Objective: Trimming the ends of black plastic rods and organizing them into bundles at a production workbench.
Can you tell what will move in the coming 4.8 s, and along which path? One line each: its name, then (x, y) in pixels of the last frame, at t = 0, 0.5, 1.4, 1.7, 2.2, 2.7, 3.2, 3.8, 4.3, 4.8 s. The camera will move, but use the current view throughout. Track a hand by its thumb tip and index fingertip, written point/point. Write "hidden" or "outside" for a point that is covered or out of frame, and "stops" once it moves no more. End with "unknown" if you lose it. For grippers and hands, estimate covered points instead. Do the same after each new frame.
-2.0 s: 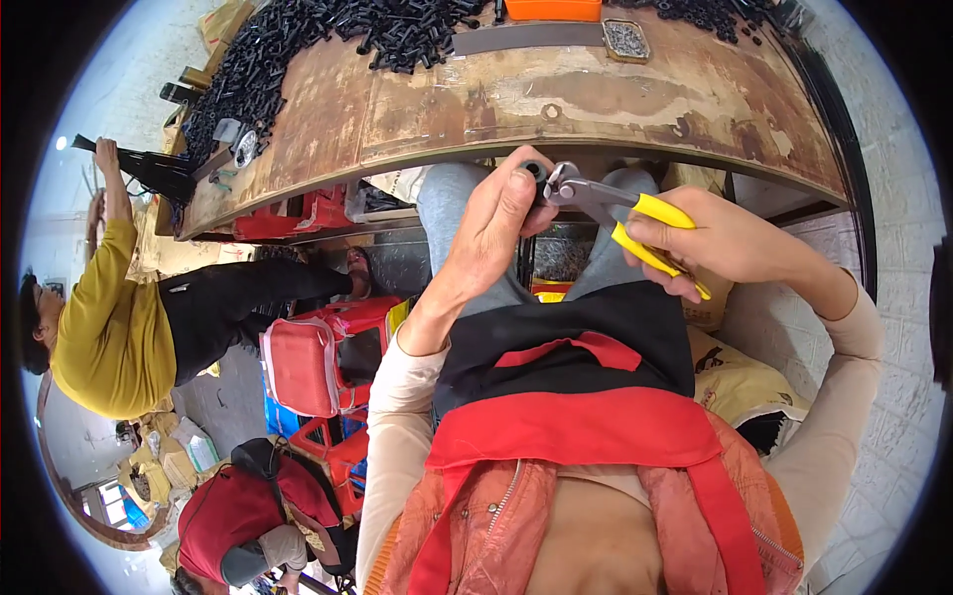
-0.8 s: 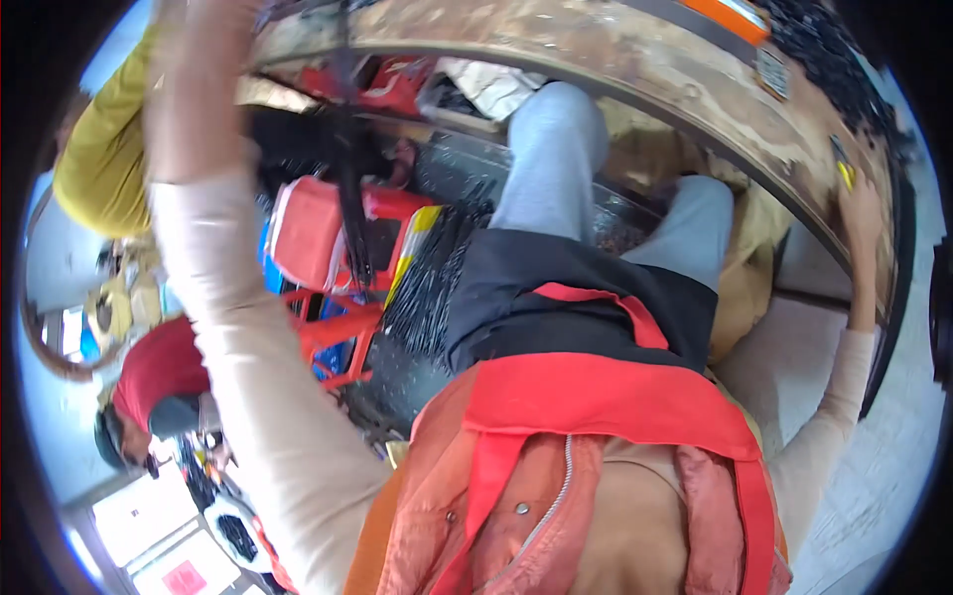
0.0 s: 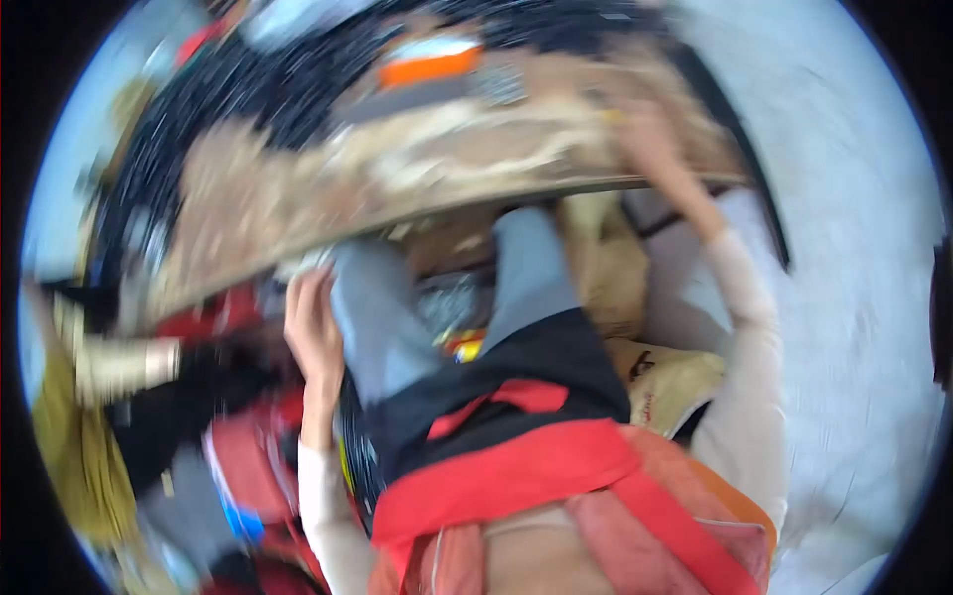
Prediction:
bundle of thin hinged black rods: hidden (728, 128) (721, 111) (724, 114) (701, 32) (532, 6) (529, 33) (485, 79) (435, 80) (437, 122)
left hand: (320, 293)/(324, 276) (475, 277)/(489, 272) (464, 298)/(478, 293) (466, 302)/(479, 296) (487, 284)/(510, 274) (506, 119)/(537, 136) (481, 92)/(511, 113) (478, 112)/(495, 123) (433, 135)/(452, 138) (427, 155)/(476, 149)
right hand: (610, 128)/(609, 119) (711, 128)/(715, 122) (719, 127)/(724, 129) (715, 90)/(722, 104) outside/(687, 7) outside (641, 114)/(631, 127) (729, 135)/(729, 132) (706, 113)/(709, 111) outside

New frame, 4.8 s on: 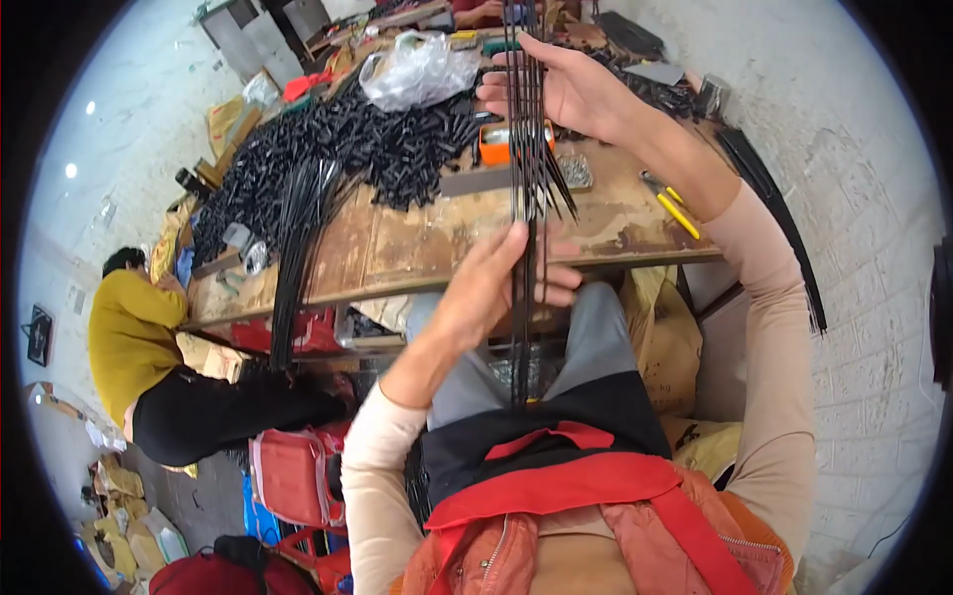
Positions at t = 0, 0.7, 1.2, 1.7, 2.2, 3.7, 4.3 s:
bundle of thin hinged black rods: (527, 201) (513, 220) (500, 198) (493, 246) (485, 235) (474, 215) hidden
thin silver wire: hidden hidden hidden hidden hidden (494, 128) (476, 183)
left hand: (520, 222)/(552, 223) (498, 188)/(538, 195) (442, 186)/(504, 180) (432, 199)/(449, 191) (472, 224)/(476, 203) (481, 215)/(480, 187) unknown
right hand: (528, 36)/(493, 64) (498, 104)/(461, 119) (484, 211)/(463, 196) (481, 269)/(473, 264) (486, 282)/(473, 274) (510, 131)/(504, 125) (524, 201)/(476, 178)

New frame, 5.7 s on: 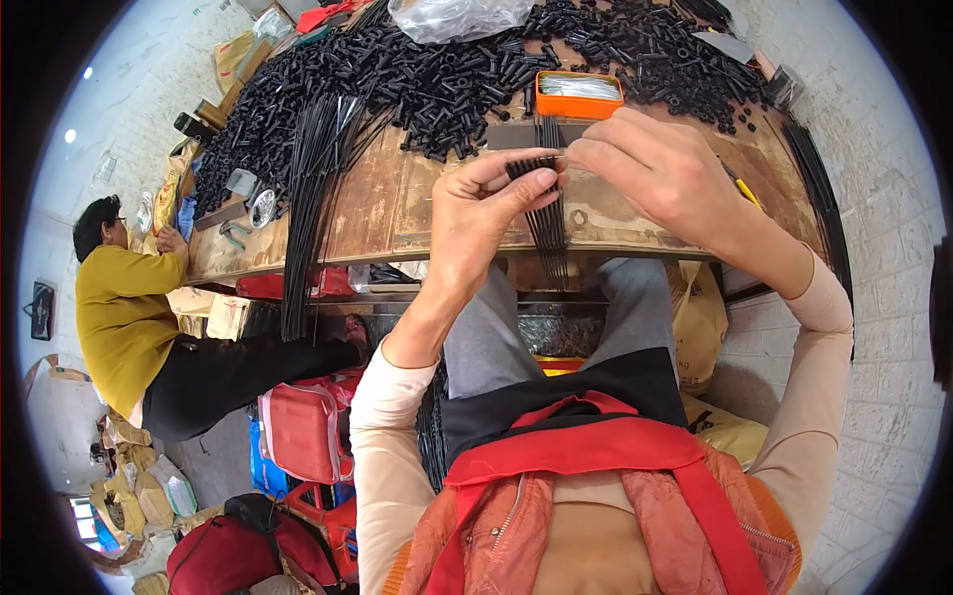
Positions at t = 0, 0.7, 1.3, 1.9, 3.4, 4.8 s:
bundle of thin hinged black rods: (546, 208) (546, 213) (546, 212) (554, 209) (552, 219) (554, 254)
thin silver wire: (554, 158) (542, 153) (538, 177) (551, 292) (567, 280) (534, 394)
left hand: (544, 174)/(549, 153) (539, 173)/(542, 150) (560, 264)/(566, 197) (566, 262)/(583, 208) (566, 260)/(581, 205) (537, 250)/(579, 215)
right hand: (609, 173)/(585, 152) (605, 172)/(578, 147) (625, 113)/(610, 98) (588, 89)/(588, 85) (587, 123)/(587, 119) (590, 129)/(570, 118)

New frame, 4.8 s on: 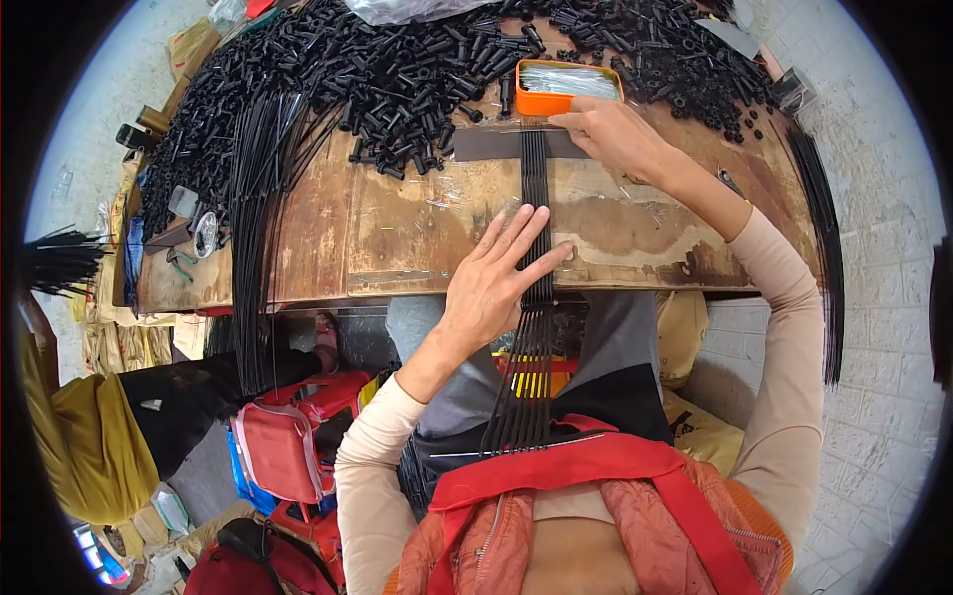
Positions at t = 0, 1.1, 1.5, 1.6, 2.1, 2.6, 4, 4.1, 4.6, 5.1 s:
bundle of thin hinged black rods: (536, 290) (537, 290) (537, 292) (541, 287) (552, 217) (609, 294) (562, 324) (564, 314) stops
black plastic tubular runner: hidden hidden hidden hidden hidden hidden hidden hidden (464, 102) (424, 161)
left hand: (515, 282)/(567, 245) (514, 287)/(567, 246) (514, 283)/(571, 242) (511, 283)/(567, 238) (546, 169)/(553, 166) (586, 276)/(581, 286) (509, 395)/(526, 372) (510, 307)/(519, 302) (484, 87)/(467, 81) (431, 171)/(429, 155)
right hand: (579, 132)/(556, 118) (555, 123)/(543, 115) (577, 125)/(563, 115) (577, 123)/(557, 100) (552, 289)/(538, 277) unknown

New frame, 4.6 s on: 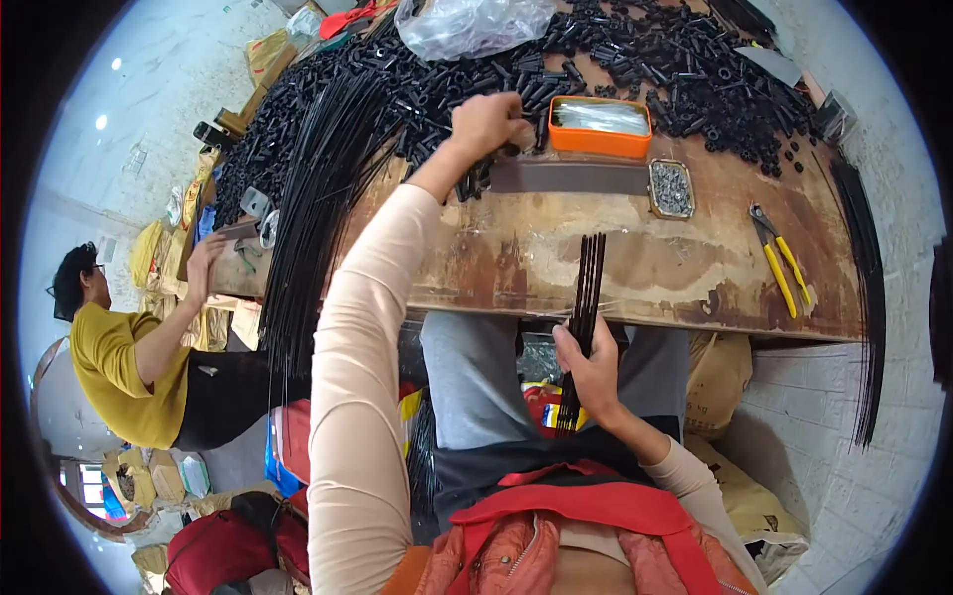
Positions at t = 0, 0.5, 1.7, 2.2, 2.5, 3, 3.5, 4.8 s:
bundle of thin hinged black rods: (582, 330) (580, 337) (556, 418) (554, 415) (556, 418) (558, 415) (560, 416) (554, 422)
black plastic tubular runner: (509, 137) (469, 191) (469, 310) (462, 325) (459, 346) (466, 345) (467, 344) (460, 373)
small black plastic end cap: hidden hidden (499, 303) (491, 315) (491, 323) (502, 321) (510, 321) (506, 339)
left hand: (527, 123)/(512, 117) (475, 200)/(474, 185) (482, 287)/(496, 280) (468, 297)/(480, 287) (487, 329)/(496, 320) (498, 329)/(508, 323) (504, 330)/(506, 299) (505, 361)/(507, 333)
right hand: (558, 332)/(566, 335) (558, 331)/(564, 333) (539, 377)/(534, 370) (533, 379)/(530, 370) (538, 385)/(533, 376) (544, 383)/(537, 379) (546, 381)/(542, 375) (532, 386)/(530, 376)

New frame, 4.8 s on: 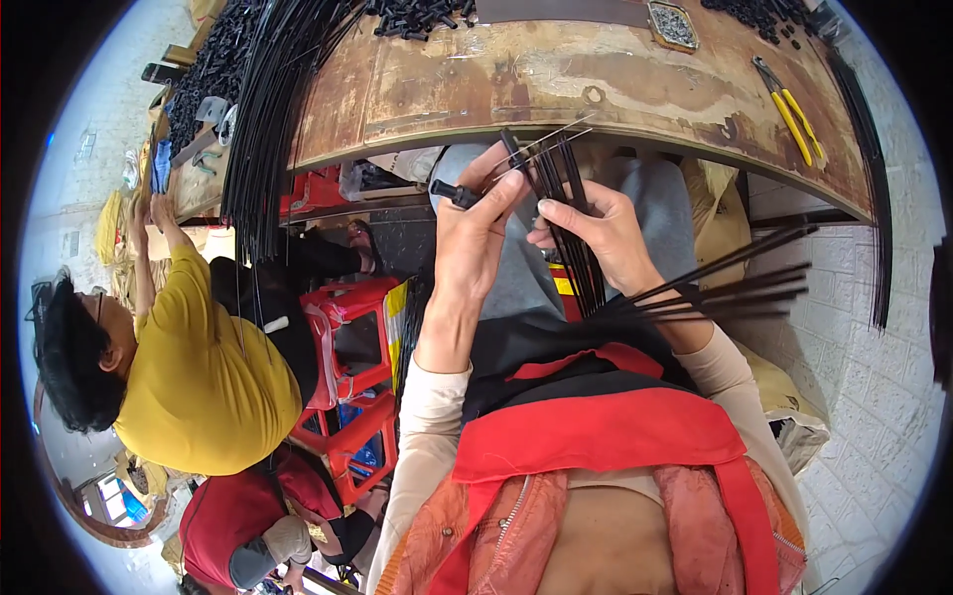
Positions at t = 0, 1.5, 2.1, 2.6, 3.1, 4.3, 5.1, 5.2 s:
black plastic tubular runner: (459, 195) (489, 191) (511, 120) (508, 114) (507, 113) (511, 121) (512, 114) (503, 116)
left hand: (514, 171)/(512, 146) (517, 171)/(541, 160) (519, 112)/(553, 111) (516, 120)/(517, 108) (506, 117)/(512, 108) (508, 143)/(498, 110) (517, 164)/(516, 127) (514, 167)/(508, 137)
right hand: (548, 204)/(541, 200) (556, 206)/(534, 199) (555, 205)/(535, 185) (553, 202)/(534, 179) (553, 201)/(534, 182) (554, 196)/(536, 177) (550, 196)/(529, 179) (544, 199)/(524, 178)

